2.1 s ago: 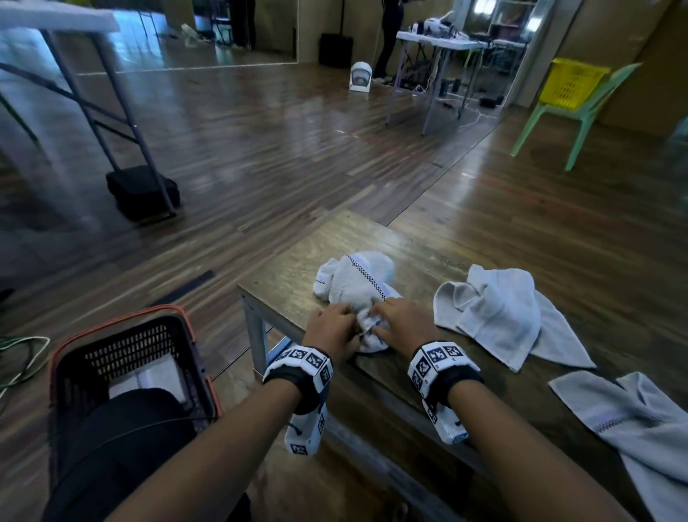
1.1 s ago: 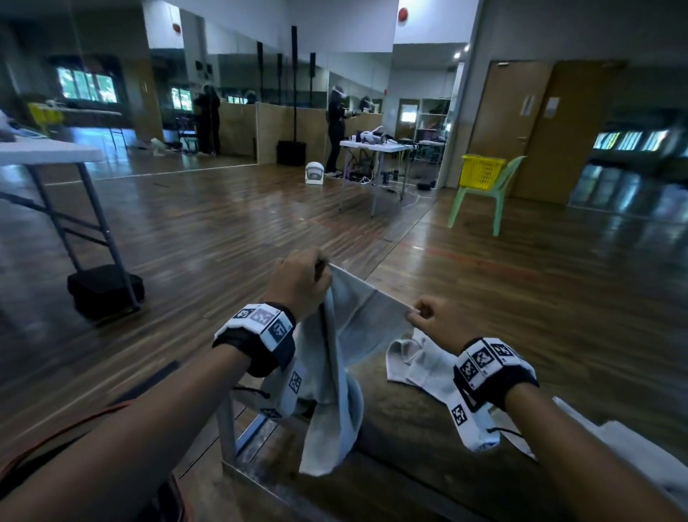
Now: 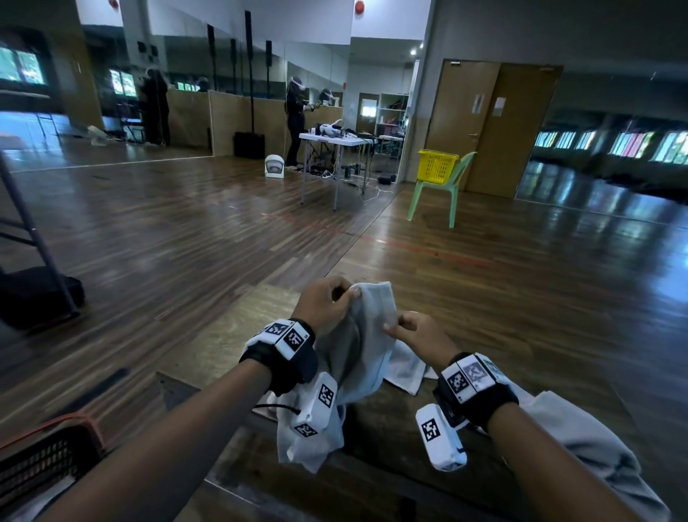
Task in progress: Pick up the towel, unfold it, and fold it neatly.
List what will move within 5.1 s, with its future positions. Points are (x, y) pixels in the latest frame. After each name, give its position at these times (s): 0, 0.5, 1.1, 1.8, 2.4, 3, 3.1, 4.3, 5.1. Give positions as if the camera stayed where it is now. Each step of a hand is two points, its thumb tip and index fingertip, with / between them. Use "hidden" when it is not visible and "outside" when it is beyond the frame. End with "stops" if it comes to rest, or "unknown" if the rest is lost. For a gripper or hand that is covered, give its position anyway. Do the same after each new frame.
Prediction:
white towel with checkered stripe: (349, 361) (338, 372) (355, 323) (383, 286) (473, 289) (430, 228) (427, 233) (432, 289) (399, 425)
left hand: (356, 290)/(352, 299) (350, 289)/(347, 293) (311, 195)/(309, 197) outside outside outside outside (362, 162)/(349, 165) (330, 409)/(333, 407)
right hand: (384, 325)/(381, 326) (363, 321)/(363, 321) (475, 312)/(479, 316) (463, 109)/(467, 122) (515, 136)/(537, 139) (642, 160)/(648, 149) outside (556, 190)/(560, 191) (472, 452)/(467, 453)

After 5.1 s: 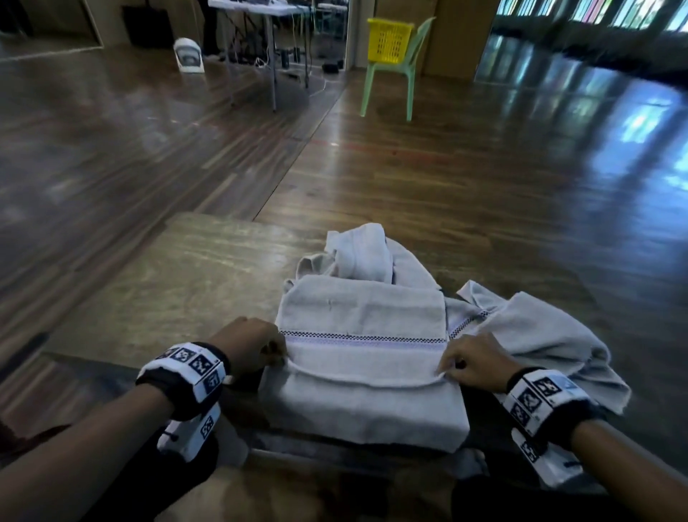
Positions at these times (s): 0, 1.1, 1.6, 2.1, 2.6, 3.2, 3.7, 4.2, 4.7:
white towel with checkered stripe: (365, 357) (363, 354) (368, 333) (367, 339) (366, 339) (365, 338) (365, 337) (367, 322) (388, 288)
left hand: (283, 356)/(287, 351) (270, 362)/(272, 360) (279, 326)/(282, 329) (273, 358)/(271, 357) (269, 375)/(271, 372) (267, 388)/(276, 373) (273, 366)/(275, 359) (276, 339)/(277, 333) (244, 236)/(248, 226)
right hand: (446, 371)/(441, 373) (454, 385)/(456, 387) (447, 347)/(442, 349) (473, 369)/(470, 365) (455, 392)/(449, 387) (453, 403)/(448, 386) (453, 390)/(447, 382) (470, 353)/(466, 346) (546, 279)/(544, 272)

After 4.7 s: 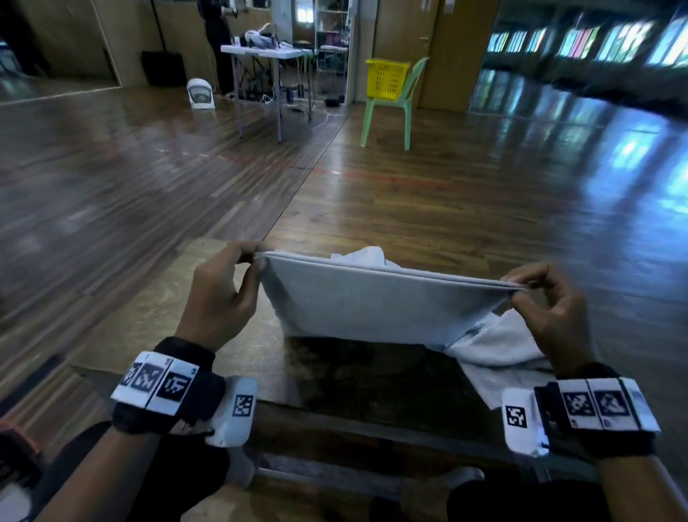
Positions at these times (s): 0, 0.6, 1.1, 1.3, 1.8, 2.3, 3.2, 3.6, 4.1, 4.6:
white towel with checkered stripe: (382, 301) (364, 330) (363, 355) (364, 355) (363, 362) (364, 360) (363, 361) (361, 360) (359, 370) (371, 411)
left hand: (261, 259)/(264, 251) (270, 247)/(276, 244) (282, 371)/(286, 367) (280, 380)/(287, 374) (275, 380)/(283, 374) (273, 393)/(277, 390) (269, 385)/(277, 379) (264, 397)/(273, 388) (263, 412)/(268, 399) (282, 357)/(267, 364)
right hand: (517, 293)/(514, 287) (476, 268)/(471, 262) (457, 383)/(444, 380) (452, 389)/(444, 382) (452, 402)/(445, 395) (455, 395)/(451, 391) (452, 410)/(444, 395) (451, 402)/(441, 391) (454, 402)/(448, 395) (474, 356)/(471, 366)

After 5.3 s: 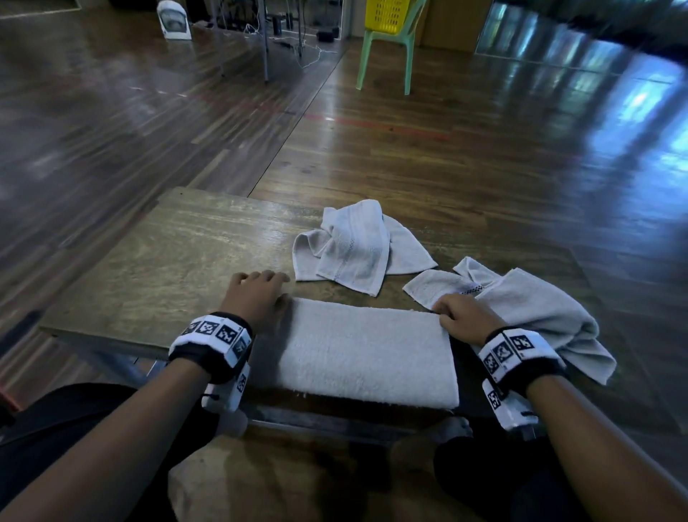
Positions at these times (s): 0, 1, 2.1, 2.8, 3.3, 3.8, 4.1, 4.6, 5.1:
white towel with checkered stripe: (360, 351) (354, 351) (309, 321) (348, 329) (348, 338) (332, 339) (332, 339) (360, 359) (367, 367)
left hand: (286, 292)/(289, 276) (334, 376)/(333, 353) (361, 411)/(368, 391) (380, 358)/(377, 349) (299, 334)/(291, 339) (276, 329)/(269, 336) (276, 326)/(268, 327) (305, 321)/(302, 321) (327, 311)/(332, 309)
right hand: (442, 316)/(435, 315) (429, 350)/(426, 319) (398, 329)/(408, 330) (443, 292)/(443, 291) (359, 276)/(357, 274) (329, 279)/(333, 279) (333, 283)/(337, 280) (369, 308)/(371, 308) (403, 332)/(399, 322)

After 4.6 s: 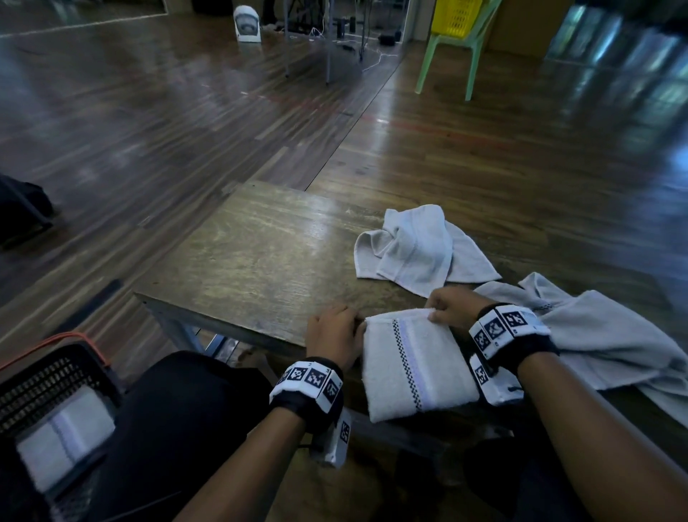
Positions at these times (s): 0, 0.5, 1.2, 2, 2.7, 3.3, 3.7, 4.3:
white towel with checkered stripe: (416, 363) (423, 372) (424, 374) (427, 371) (429, 368) (432, 369) (429, 367) (428, 365)
left hand: (366, 318)/(362, 318) (387, 311)/(391, 309) (397, 317)/(398, 316) (396, 316)/(394, 315) (406, 318)/(403, 315) (429, 324)/(430, 318) (409, 319)/(400, 316) (393, 310)/(397, 309)
right hand: (429, 313)/(430, 313) (463, 341)/(458, 331) (463, 345)/(464, 333) (470, 334)/(468, 332) (469, 326)/(470, 326) (467, 320)/(466, 319) (468, 326)/(469, 323) (465, 326)/(455, 327)

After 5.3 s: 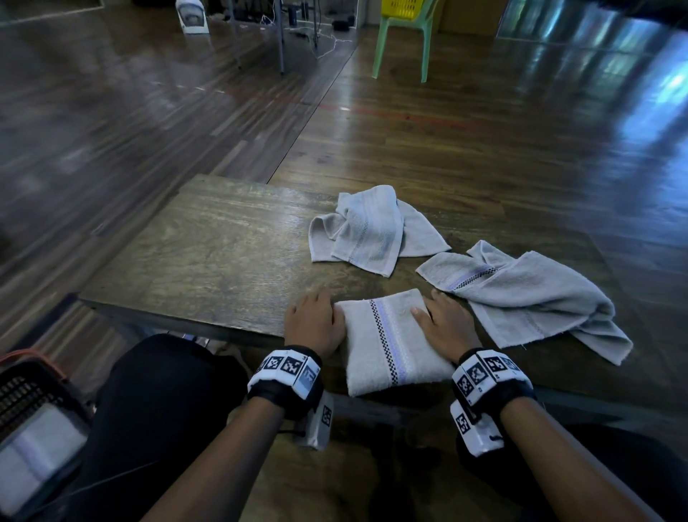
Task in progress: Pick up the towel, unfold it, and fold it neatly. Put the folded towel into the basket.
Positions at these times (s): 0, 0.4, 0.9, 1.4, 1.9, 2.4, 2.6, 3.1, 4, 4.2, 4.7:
white towel with checkered stripe: (391, 340) (393, 342) (389, 351) (384, 366) (218, 258) outside outside outside (22, 448) (22, 447) (29, 448)
left hand: (339, 304)/(330, 293) (358, 331)/(341, 337) (357, 332)/(348, 343) (337, 337)/(336, 343) (81, 227)/(104, 213) outside unknown
right hand: (415, 308)/(421, 296) (414, 319)/(431, 340) (423, 339)/(421, 335) (428, 344)/(425, 335) (298, 196)/(290, 206) outside outside outside (42, 416)/(39, 418) (34, 417)/(44, 418) (35, 439)/(32, 413)

